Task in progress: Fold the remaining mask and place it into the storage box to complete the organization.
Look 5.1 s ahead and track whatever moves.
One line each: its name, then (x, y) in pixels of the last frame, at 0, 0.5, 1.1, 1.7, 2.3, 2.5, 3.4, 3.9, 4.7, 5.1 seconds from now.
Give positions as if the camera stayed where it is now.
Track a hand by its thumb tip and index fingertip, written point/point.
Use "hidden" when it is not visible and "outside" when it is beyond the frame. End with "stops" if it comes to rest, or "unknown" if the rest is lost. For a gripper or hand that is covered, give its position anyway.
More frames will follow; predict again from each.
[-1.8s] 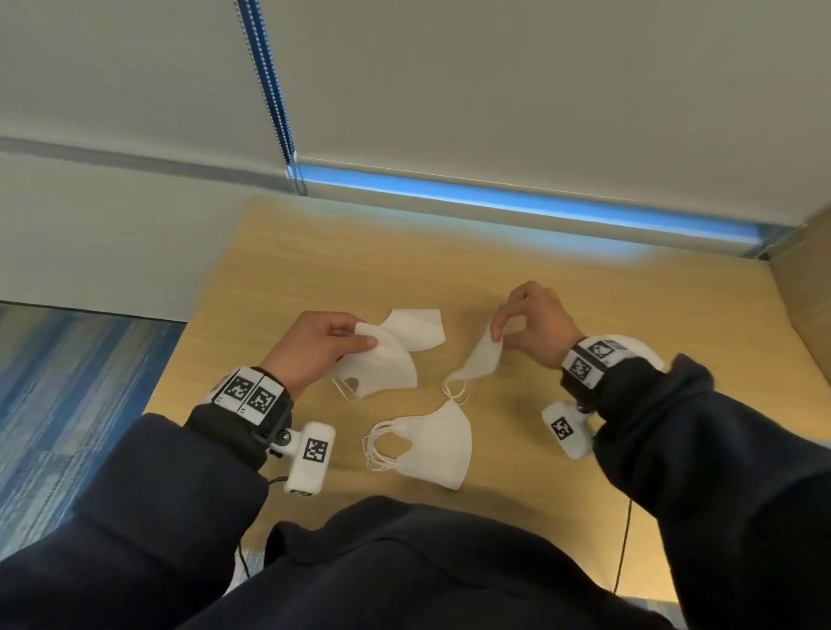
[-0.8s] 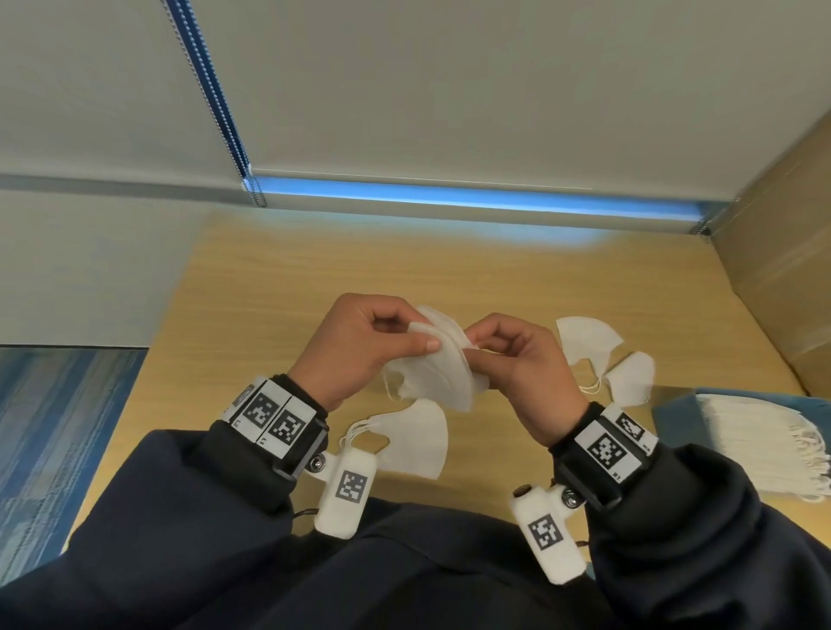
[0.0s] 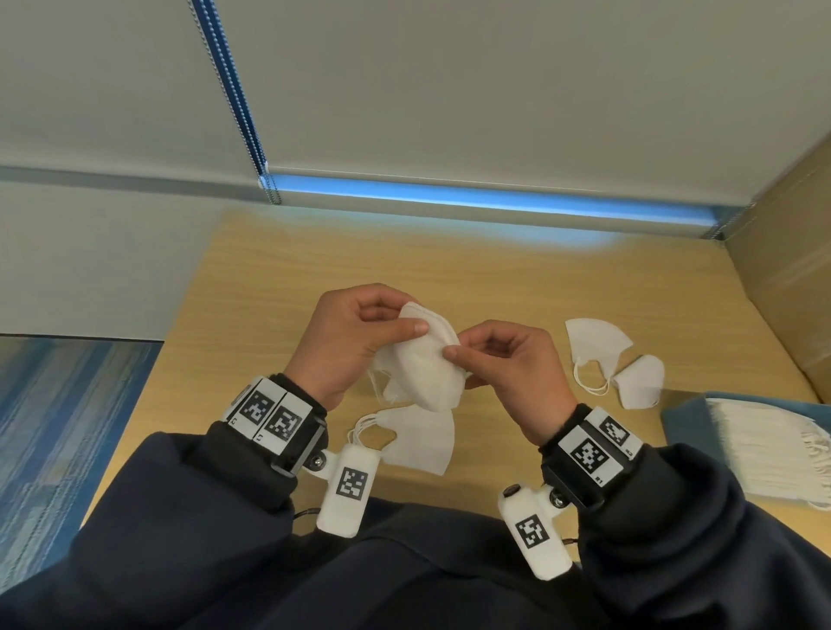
white folded face mask: (426, 360) (421, 366) (410, 366) (419, 378) (416, 429) (417, 430) (416, 433) (416, 432) hidden hidden
white folded face mask: (391, 325) (391, 325) (391, 325) (391, 325) (391, 325) (391, 325) (391, 325) (391, 325) (397, 326) (391, 343)
white folded face mask: (597, 342) (597, 342) (597, 342) (597, 342) (597, 342) (597, 342) (597, 342) (597, 342) (582, 327) (498, 345)
left hand: (423, 329)/(417, 309) (420, 331)/(411, 314) (404, 331)/(397, 319) (384, 390)/(386, 370) (357, 423)/(352, 414) (358, 425)/(354, 417) (361, 428)/(355, 420) (361, 425)/(356, 418) (376, 336)/(382, 323) (368, 348)/(369, 346)
right hand: (449, 351)/(456, 351) (444, 352)/(447, 356) (434, 351)/(434, 352) (449, 369)/(453, 364) (443, 425)/(450, 417) (446, 426)/(454, 418) (445, 428)/(455, 420) (446, 428)/(456, 421) (556, 327)/(569, 321) (490, 354)/(490, 342)

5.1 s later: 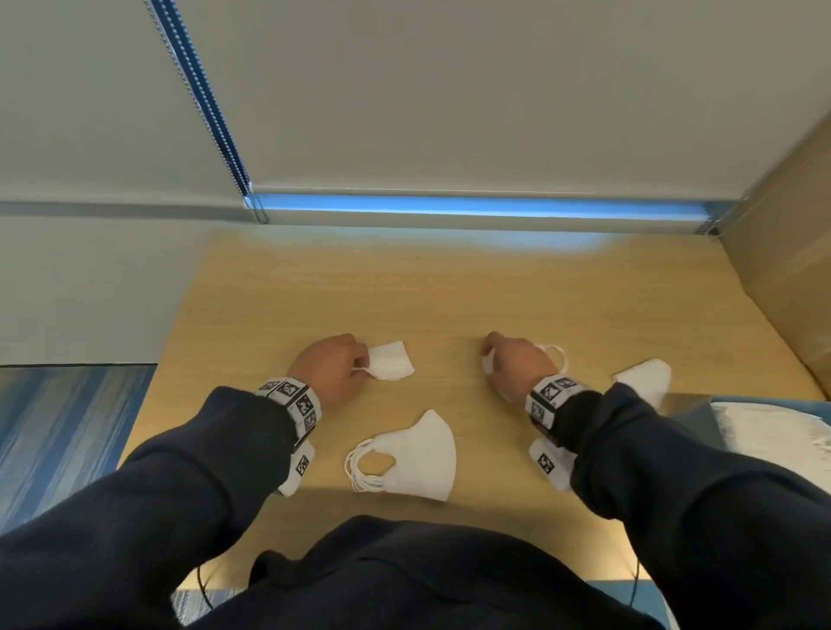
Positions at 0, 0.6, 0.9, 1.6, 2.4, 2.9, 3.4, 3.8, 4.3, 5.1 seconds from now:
white folded face mask: (387, 361) (409, 394) (421, 397) (416, 405) (410, 406) (417, 412) (420, 454) (419, 455) (420, 456) hidden
white folded face mask: (496, 361) (457, 382) (454, 401) hidden hidden hidden hidden hidden hidden hidden
left hand: (363, 368)/(365, 365) (395, 391)/(401, 379) (422, 376)/(413, 373) (393, 383)/(394, 368) (390, 380)/(388, 366) (398, 395)/(396, 377) (358, 451)/(360, 439) (359, 452)/(361, 441) (358, 462)/(361, 448) (423, 464)/(433, 442)
right hand: (489, 367)/(488, 355) (465, 364)/(461, 361) (447, 371)/(441, 369) (432, 406)/(431, 403) (428, 399)/(430, 402) (439, 400)/(437, 401) (453, 452)/(455, 443) (450, 452)/(460, 444) (449, 454)/(458, 442) (524, 380)/(521, 379)

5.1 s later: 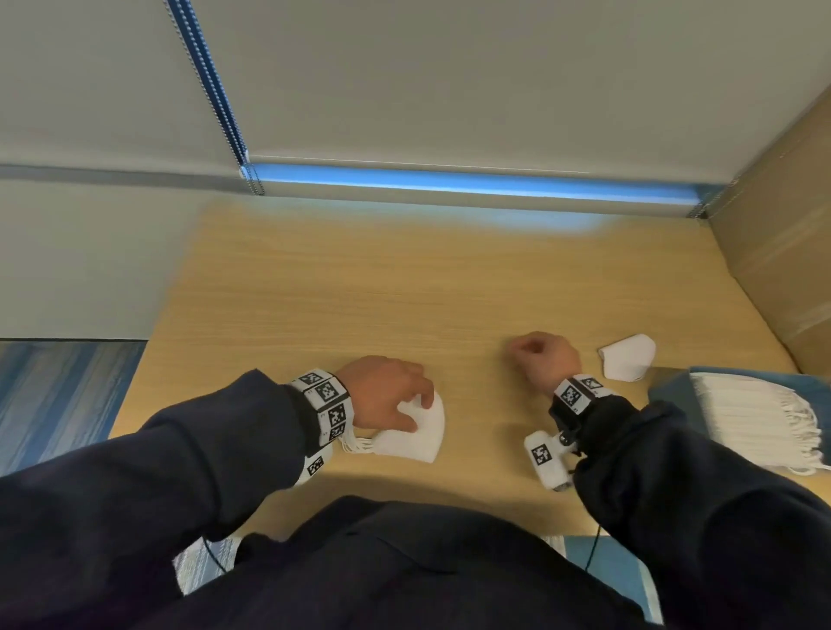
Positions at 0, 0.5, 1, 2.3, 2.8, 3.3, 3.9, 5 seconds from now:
white folded face mask: (628, 357) (550, 361) (450, 370) (403, 395) hidden hidden hidden hidden
stack of white face masks: (414, 430) (412, 399) (404, 409) (404, 395) (404, 393) (411, 365) (416, 360) outside
left hand: (414, 426)/(424, 406) (406, 408)/(415, 381) (436, 370)/(425, 360) (366, 396)/(355, 384) (398, 415)/(390, 361) (399, 383)/(389, 366) (390, 369)/(394, 363) outside
right hand: (513, 350)/(511, 349) (553, 349)/(550, 346) (449, 343)/(447, 345) (430, 376)/(439, 378) (404, 397)/(423, 358) (414, 375)/(419, 354) (427, 358)/(425, 347) outside

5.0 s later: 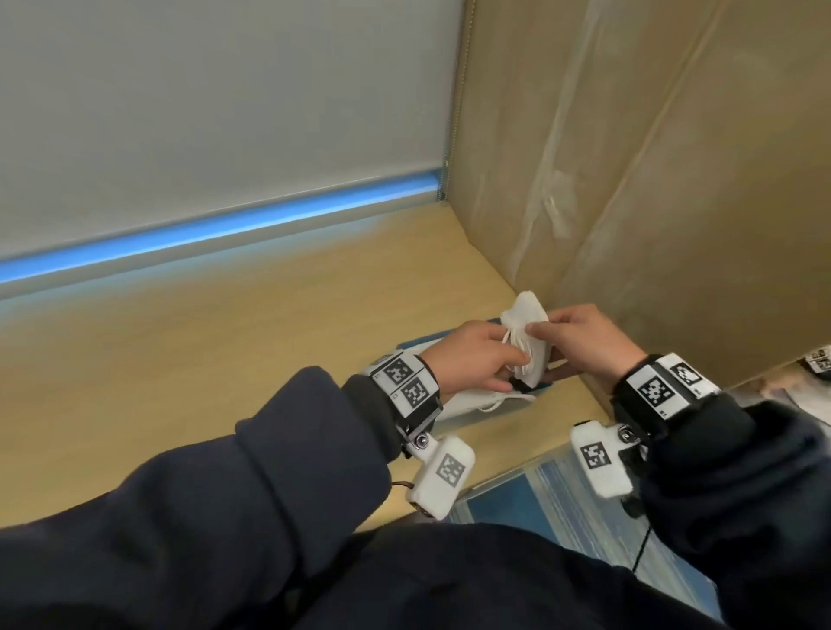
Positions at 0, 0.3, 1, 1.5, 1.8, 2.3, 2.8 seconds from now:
stack of white face masks: (525, 338) (529, 348) (532, 361) hidden hidden hidden hidden
blue storage box of masks: (461, 377) (461, 377) (461, 377) (434, 373) (298, 363) (187, 365) (205, 367)
left hand: (522, 363)/(524, 358) (506, 364)/(506, 338) (529, 368)/(530, 364) (377, 358)/(364, 354) (230, 367)/(239, 360) (116, 404)/(120, 366) (137, 404)/(138, 370)
right hand: (526, 328)/(522, 339) (528, 340)/(522, 343) (534, 352)/(529, 337) (485, 338)/(476, 345) (338, 335)/(334, 344) (217, 336)/(231, 335) (240, 342)/(248, 340)

